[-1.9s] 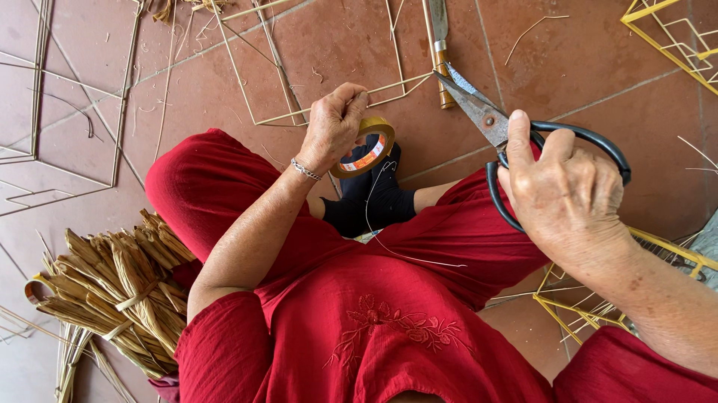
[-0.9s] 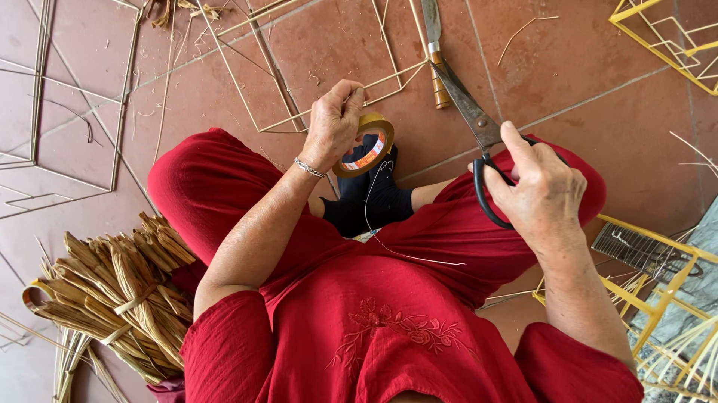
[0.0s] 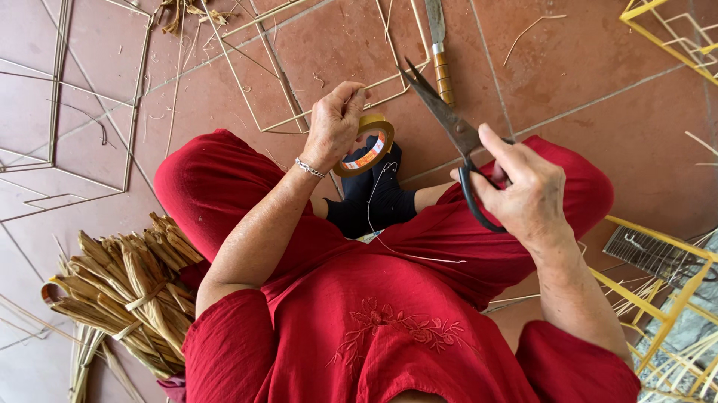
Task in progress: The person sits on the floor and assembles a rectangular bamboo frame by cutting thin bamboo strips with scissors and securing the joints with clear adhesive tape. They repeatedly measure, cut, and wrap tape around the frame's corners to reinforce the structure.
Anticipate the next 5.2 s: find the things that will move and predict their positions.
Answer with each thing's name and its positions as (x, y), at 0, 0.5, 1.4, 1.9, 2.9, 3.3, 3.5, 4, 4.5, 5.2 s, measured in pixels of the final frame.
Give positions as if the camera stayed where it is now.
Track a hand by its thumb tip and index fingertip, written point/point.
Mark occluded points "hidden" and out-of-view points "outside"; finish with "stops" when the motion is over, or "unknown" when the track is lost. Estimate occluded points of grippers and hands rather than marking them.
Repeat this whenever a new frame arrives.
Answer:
black-handled metal scissors: (463, 134) (487, 59) (497, 65) stops
roll of clear adhesive tape: (362, 146) (405, 134) (418, 127) stops
left hand: (362, 94)/(367, 96) (408, 134)/(400, 105) (423, 92)/(411, 89) (408, 65)/(398, 68) (408, 66)/(402, 66) (407, 66)/(402, 66) (400, 54)/(392, 60) (409, 61)/(400, 66) (409, 57)/(405, 64) (408, 62)/(401, 70)
right hand: (465, 169)/(492, 126) (467, 89)/(495, 58) (427, 79)/(424, 65) (410, 80)/(406, 66) (410, 77)/(414, 69) (410, 71)/(415, 68) (409, 69)/(413, 67) (409, 71)/(412, 70) (408, 70)/(410, 68) (427, 67)/(426, 63)

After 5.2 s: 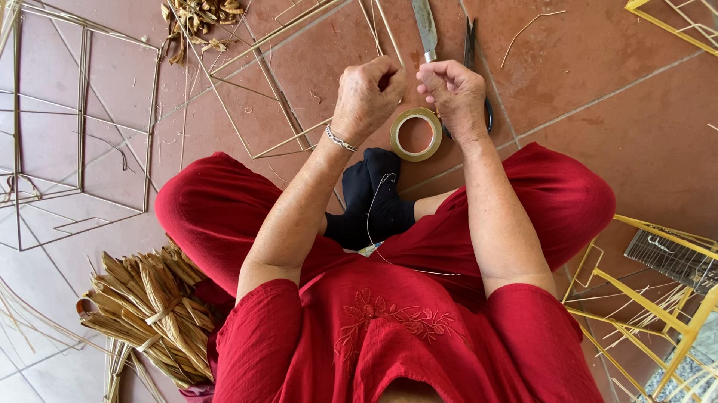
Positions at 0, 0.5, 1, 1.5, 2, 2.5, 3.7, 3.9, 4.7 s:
black-handled metal scissors: (469, 64) (469, 64) (468, 80) (463, 80) (428, 90) (445, 123) (429, 136) stops
rectangular bare bamboo frame: (305, 67) (305, 66) (306, 69) (317, 57) stops
left hand: (401, 72)/(395, 80) (398, 69)/(392, 81) (372, 101)/(367, 102) (356, 107)/(350, 97) (351, 112)/(346, 111) (350, 111)/(344, 113) (343, 112)/(337, 114) (342, 112)/(337, 115) (345, 110)/(342, 104)
right hand: (423, 74)/(422, 70) (428, 74)/(426, 75) (457, 124)/(483, 93) (450, 96)/(476, 86) (477, 112)/(470, 108) (467, 158)/(470, 125) (472, 156)/(443, 157) (469, 160)/(443, 160) (471, 162)/(440, 154)

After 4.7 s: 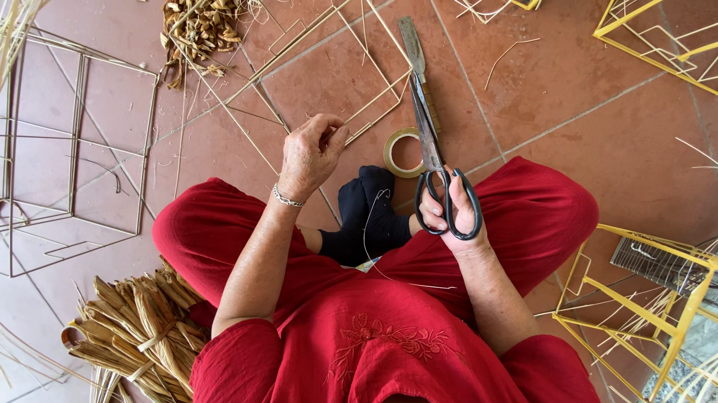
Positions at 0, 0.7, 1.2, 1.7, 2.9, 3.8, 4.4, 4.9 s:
right hand: (463, 177)/(432, 170) (467, 172)/(412, 157) (463, 167)/(413, 154) (464, 165)/(415, 153) (478, 170)/(447, 184) (466, 175)/(437, 186) (447, 171)/(417, 158) (456, 169)/(423, 165)

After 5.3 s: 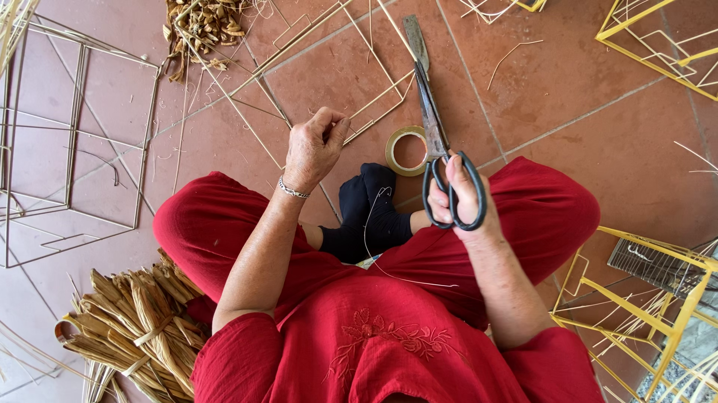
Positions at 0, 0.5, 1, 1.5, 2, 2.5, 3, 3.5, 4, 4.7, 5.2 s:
black-handled metal scissors: (435, 139) (468, 135) (430, 152) (427, 152) (436, 155) (429, 143) (459, 123) (447, 148) (427, 161) (416, 153) (418, 151)
rectangular bare bamboo frame: (320, 78) (322, 76) (321, 78) (320, 80) (319, 78) (321, 78) (321, 80) (318, 80) (313, 78) (305, 78) (306, 78)
left hand: (348, 122)/(342, 124) (348, 123)/(343, 123) (345, 122)/(341, 122) (344, 121)/(339, 122) (344, 120)/(338, 123) (344, 121)/(338, 123) (345, 119)/(339, 122) (342, 118)/(339, 116) (394, 65)/(387, 67) (384, 66)/(385, 71) (385, 62)/(386, 70)
right hand: (459, 156)/(439, 174) (475, 159)/(467, 131) (467, 170)/(432, 172) (463, 173)/(418, 165) (461, 180)/(437, 153) (435, 172)/(433, 141) (452, 161)/(456, 128) (447, 174)/(457, 137) (442, 182)/(425, 161) (430, 174)/(418, 154) (422, 181)/(422, 151)

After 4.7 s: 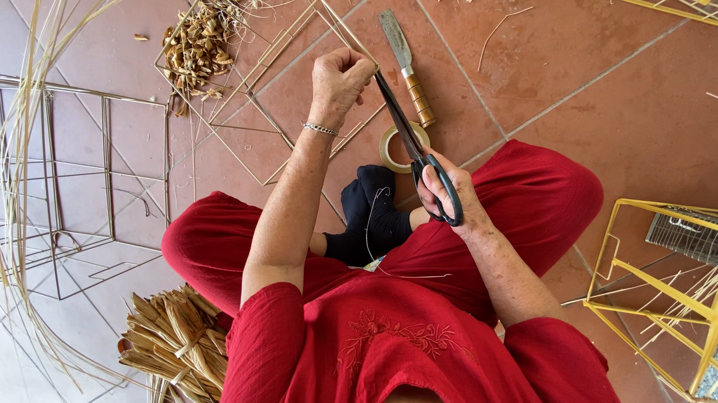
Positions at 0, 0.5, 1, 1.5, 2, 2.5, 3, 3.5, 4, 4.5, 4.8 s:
black-handled metal scissors: (412, 148) (412, 146) (409, 145) (406, 133) (415, 130) (449, 118) (474, 108) (472, 94) (462, 86) (444, 86) (436, 88)
rectangular bare bamboo frame: (292, 92) (293, 91) (296, 93) (298, 91) (302, 86) (303, 90) (303, 86) (308, 88) (309, 86) stops
left hand: (368, 66)/(369, 70) (368, 61)/(370, 69) (366, 90)/(365, 74) (370, 82)/(375, 73) (374, 83)/(371, 79) (375, 86)/(372, 77) (374, 91)/(368, 84) (367, 111)/(356, 118) (367, 111)/(353, 122) (367, 113)/(349, 124) (364, 113)/(344, 127)
right hand: (426, 168)/(415, 148) (419, 176)/(418, 145) (418, 178)/(417, 145) (393, 174)/(419, 134) (404, 168)/(431, 127) (454, 150)/(466, 109) (480, 156)/(495, 106) (499, 135)/(493, 87) (486, 124)/(479, 73) (476, 113)/(459, 79) (463, 115)/(448, 75)

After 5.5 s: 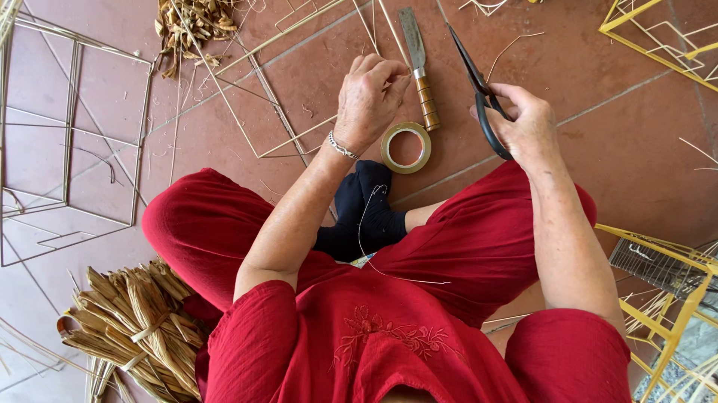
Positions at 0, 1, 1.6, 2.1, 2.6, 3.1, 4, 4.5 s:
black-handled metal scissors: (479, 87) (443, 121) (432, 123) (431, 122) (436, 127) (436, 126) (424, 106) (427, 100)
right hand: (474, 111)/(489, 90) (425, 165)/(463, 118) (413, 165)/(448, 125) (416, 158)/(437, 123) (431, 158)/(427, 140) (438, 148)/(434, 124) (398, 145)/(434, 105) (403, 138)/(437, 102)

